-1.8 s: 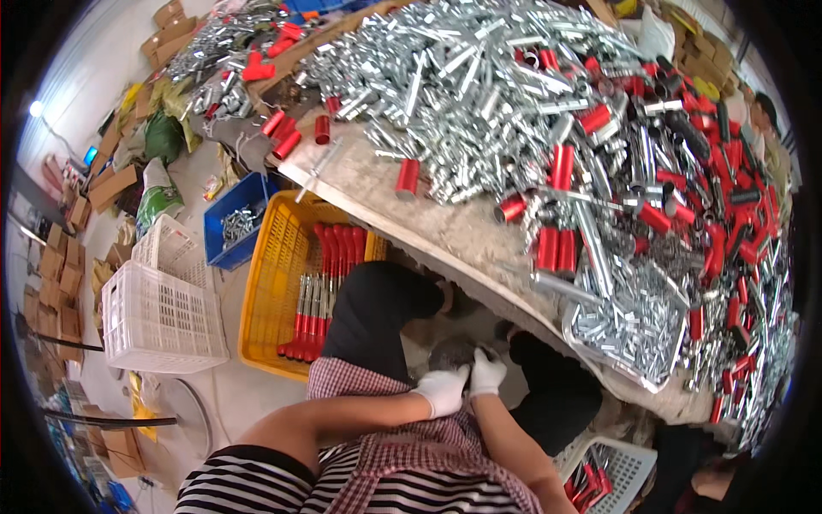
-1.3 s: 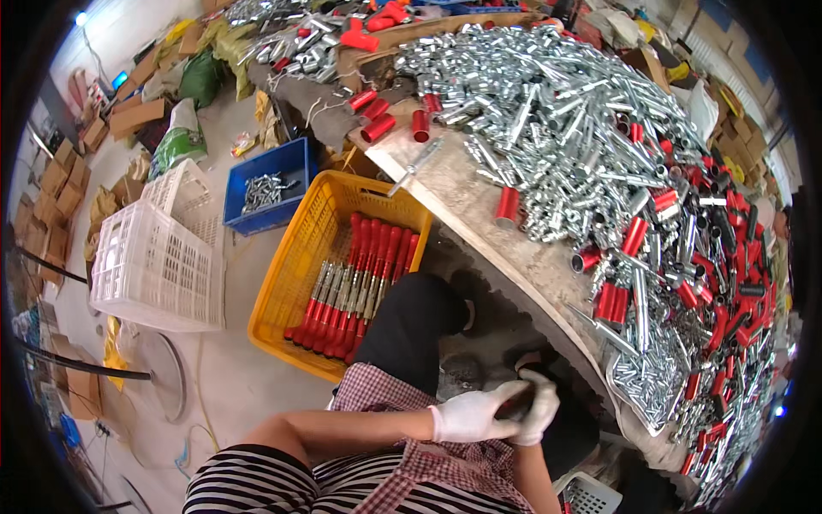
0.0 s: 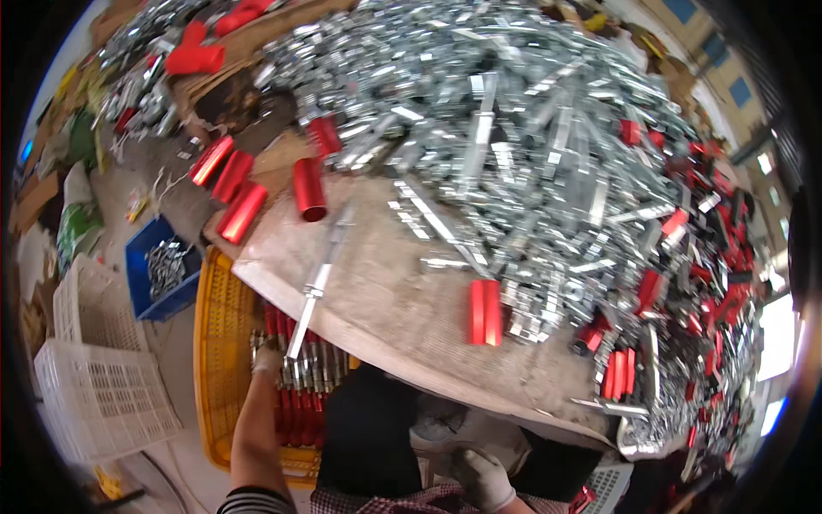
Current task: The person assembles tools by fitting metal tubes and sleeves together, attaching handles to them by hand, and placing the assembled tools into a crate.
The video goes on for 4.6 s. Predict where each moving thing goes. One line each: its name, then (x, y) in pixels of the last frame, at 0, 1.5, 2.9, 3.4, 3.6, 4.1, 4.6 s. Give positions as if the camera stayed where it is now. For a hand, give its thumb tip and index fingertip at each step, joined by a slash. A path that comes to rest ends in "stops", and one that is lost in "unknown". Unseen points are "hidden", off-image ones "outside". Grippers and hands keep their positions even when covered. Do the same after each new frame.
thin steel rod: hidden hidden (506, 489) (538, 502) (539, 506) hidden hidden
long steel inner tube: hidden hidden (518, 498) (533, 511) (524, 508) outside (556, 495)
left hand: (275, 347)/(269, 336) (420, 194)/(441, 171) (540, 491)/(519, 482) outside/(540, 498) outside/(539, 496) outside/(566, 490) outside/(537, 444)
right hand: (470, 452)/(452, 447) (525, 481)/(501, 475) (498, 505)/(507, 484) outside/(509, 513) outside/(508, 503) (589, 485)/(594, 468) (626, 457)/(635, 447)

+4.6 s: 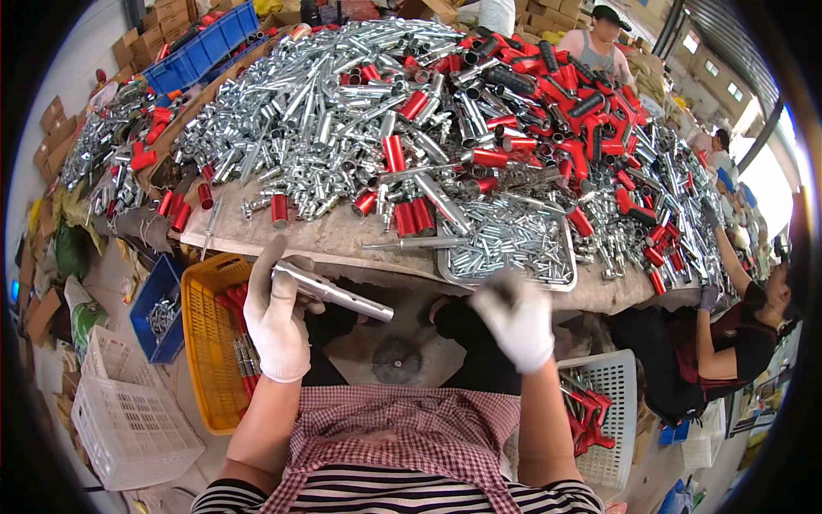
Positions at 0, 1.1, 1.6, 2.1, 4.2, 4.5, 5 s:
long steel inner tube: (334, 293) (330, 319) (301, 323) (278, 316) (309, 322) (307, 316) (331, 334)
slotted steel outer sleeve: hidden hidden (363, 198) (382, 349) (361, 361) (354, 347) (367, 368)
left hand: (284, 268)/(285, 241) (305, 306)/(292, 274) (273, 304)/(251, 267) (243, 305)/(232, 276) (290, 282)/(312, 274) (296, 282)/(316, 281) (319, 298)/(338, 310)
right hand: (485, 293)/(496, 282) (477, 122)/(487, 119) (346, 218)/(367, 196) (386, 371)/(393, 341) (411, 336)/(411, 330) (372, 364)/(374, 362) (369, 377)/(367, 356)

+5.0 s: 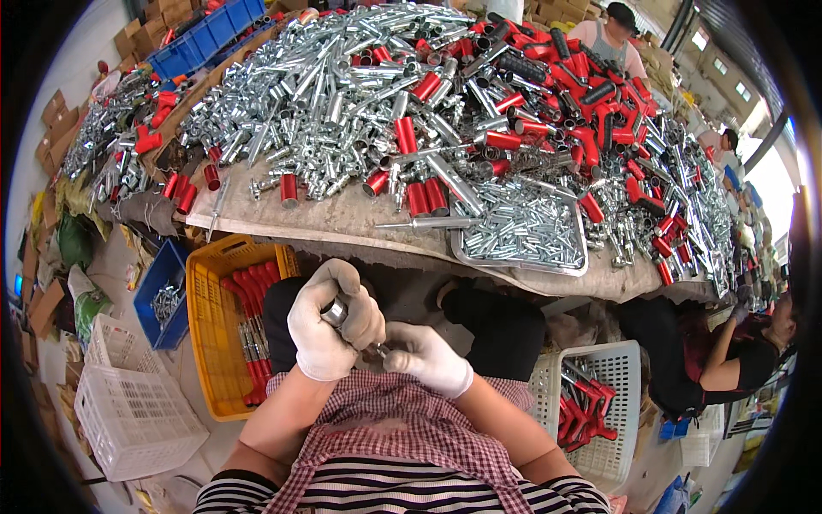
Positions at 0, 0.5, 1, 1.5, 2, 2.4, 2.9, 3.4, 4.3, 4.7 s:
long steel inner tube: (338, 315) (280, 287) (224, 318) (232, 317) (268, 314) (331, 315) (320, 317) (313, 310) (328, 284) (334, 276)
slotted steel outer sleeve: (375, 350) (332, 308) (280, 298) (306, 289) (351, 320) (391, 318) (373, 314) (366, 304) (377, 291) (363, 278)
red cylindrical sleeve: (289, 188) (289, 188) (334, 232) (389, 284) (410, 320) (429, 317) (415, 307) (405, 296) (418, 294) (397, 275)
small coil spring: hidden hidden hidden hidden hidden hidden hidden (571, 155) (491, 232) (448, 271)
left hand: (326, 278)/(346, 290) (251, 272)/(312, 274) (231, 302)/(257, 293) (244, 300)/(268, 287) (299, 305)/(323, 309) (366, 300)/(400, 305) (346, 294)/(375, 293) (338, 286)/(367, 284) (348, 265)/(377, 266) (336, 250)/(375, 245)
right hand: (376, 359)/(374, 338) (351, 318)/(358, 299) (283, 200)/(294, 182) (412, 269)/(380, 286) (429, 296)/(415, 292) (441, 301)/(429, 280) (502, 179)/(502, 175) (568, 156)/(571, 152) (465, 293)/(468, 280) (589, 143)/(600, 144)

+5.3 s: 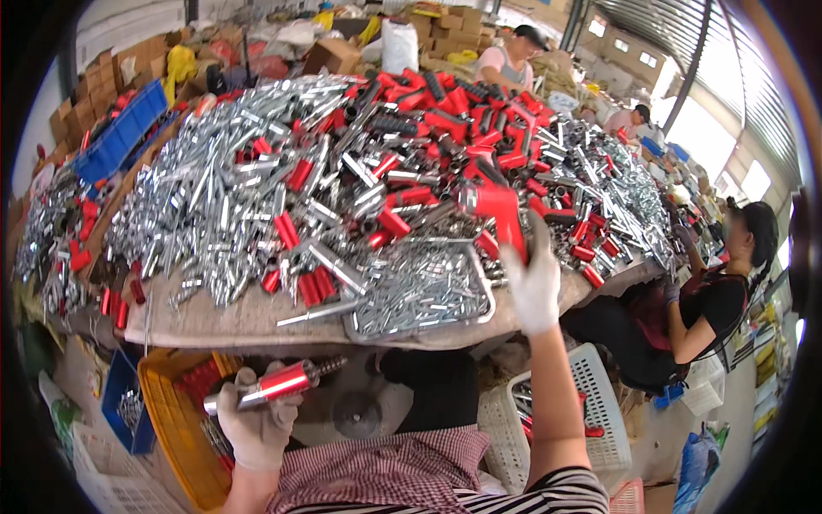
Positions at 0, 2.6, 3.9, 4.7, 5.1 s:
long steel inner tube: (222, 403) hidden hidden (307, 385) (295, 396)
slotted steel outer sleeve: (252, 396) hidden hidden (329, 417) (316, 425)
red cylindrical sleeve: (285, 382) (243, 427) (291, 438) (349, 450) (338, 457)
red pistol-grip handle: (501, 212) (321, 440) (337, 444) (364, 466) (354, 470)
left hand: (220, 384)/(244, 377) (119, 425)/(149, 363) (279, 443)/(275, 436) (176, 293)/(171, 287) (214, 306)/(205, 296)
right hand: (500, 245)/(524, 215) (314, 460)/(286, 421) (339, 455)/(333, 439) (322, 434)/(313, 422) (309, 442)/(302, 428)

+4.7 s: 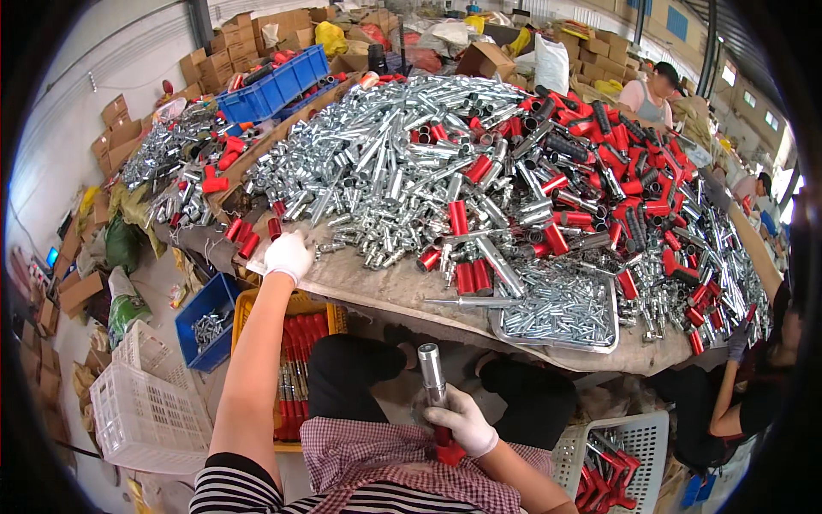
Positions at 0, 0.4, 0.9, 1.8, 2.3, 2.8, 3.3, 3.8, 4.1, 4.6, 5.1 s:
long steel inner tube: (430, 364) (412, 370) (406, 368) (411, 371) (435, 375) (415, 373) (414, 398) (410, 399) (410, 398) (414, 391) (417, 385)
slotted steel outer sleeve: (438, 398) (420, 403) (423, 393) hidden hidden hidden hidden (421, 418) (422, 418) (426, 414) (440, 405)
red cylindrical sleeve: (443, 434) (428, 438) (426, 434) (424, 423) (443, 429) hidden hidden hidden hidden hidden hidden
red pistol-grip handle: (450, 454) (436, 455) (484, 431) (429, 442) hidden hidden hidden hidden hidden hidden (516, 434)
small steel nozzle: hidden hidden (376, 328) (391, 338) (430, 350) (407, 351) (403, 375) (399, 378) (398, 377) (404, 368) hidden
left hand: (313, 243)/(307, 236) (351, 266)/(343, 255) (377, 326)/(378, 315) (396, 340)/(416, 347) (292, 176)/(286, 175) (323, 170)/(312, 169) (344, 238)/(334, 230) (325, 247)/(325, 233) (313, 256)/(326, 242) (314, 253)/(324, 239) (388, 368)/(391, 340)
right hand: (426, 413)/(419, 399) (408, 417)/(404, 402) (410, 401)/(412, 384) (409, 393)/(400, 395) (436, 401)/(433, 405) (420, 399)/(412, 399) (421, 427)/(410, 420) (416, 434)/(411, 423) (418, 434)/(412, 427) (423, 429)/(414, 421) (426, 415)/(432, 381)

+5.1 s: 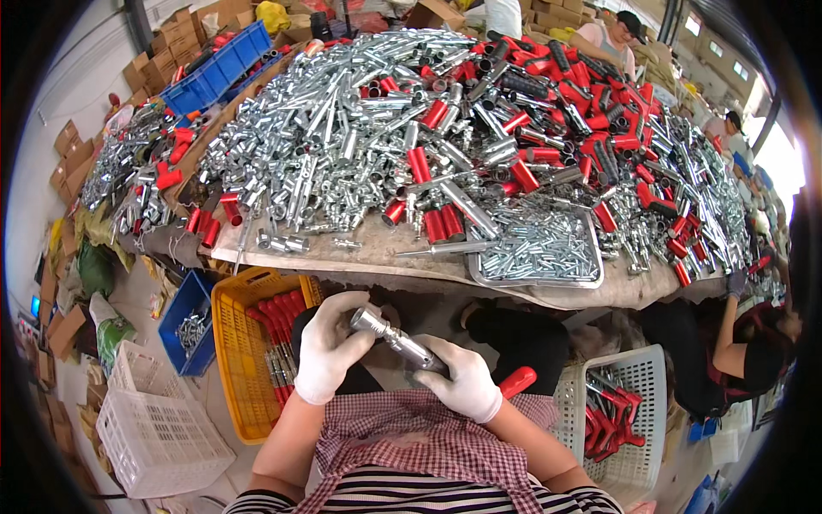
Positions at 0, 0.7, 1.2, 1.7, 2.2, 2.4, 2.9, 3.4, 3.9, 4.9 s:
long steel inner tube: (403, 344) (410, 363) (409, 359) (423, 365) (418, 368) (435, 391) (467, 366) hidden hidden hidden
slotted steel outer sleeve: (430, 362) (438, 372) hidden hidden hidden hidden (445, 378) hidden hidden hidden
red cylindrical sleeve: hidden hidden (504, 374) hidden hidden hidden (415, 390) hidden hidden hidden
red pistol-grip handle: (515, 383) (541, 371) (555, 368) (541, 371) (530, 364) (488, 368) (364, 407) (412, 381) (435, 368) (447, 358)
steel end cap: (367, 321) (378, 353) (386, 355) (393, 361) (387, 364) (422, 395) (497, 351) hidden hidden hidden
left hand: (369, 332)/(367, 301) (403, 379)/(393, 340) (387, 350)/(390, 355) (392, 375)/(402, 349) (413, 382)/(406, 359) (442, 407)/(439, 384) (382, 423)/(387, 384) (410, 399)/(411, 372) (435, 383)/(429, 359) (451, 370)/(438, 351)
right hand: (418, 376)/(418, 338) (422, 381)/(430, 358) (422, 374)/(431, 352) (426, 382)/(431, 358) (422, 380)/(424, 361) (415, 408)/(410, 392) (522, 315)/(500, 319) (419, 376)/(421, 384) (421, 364)/(421, 370) (444, 330)/(436, 332)

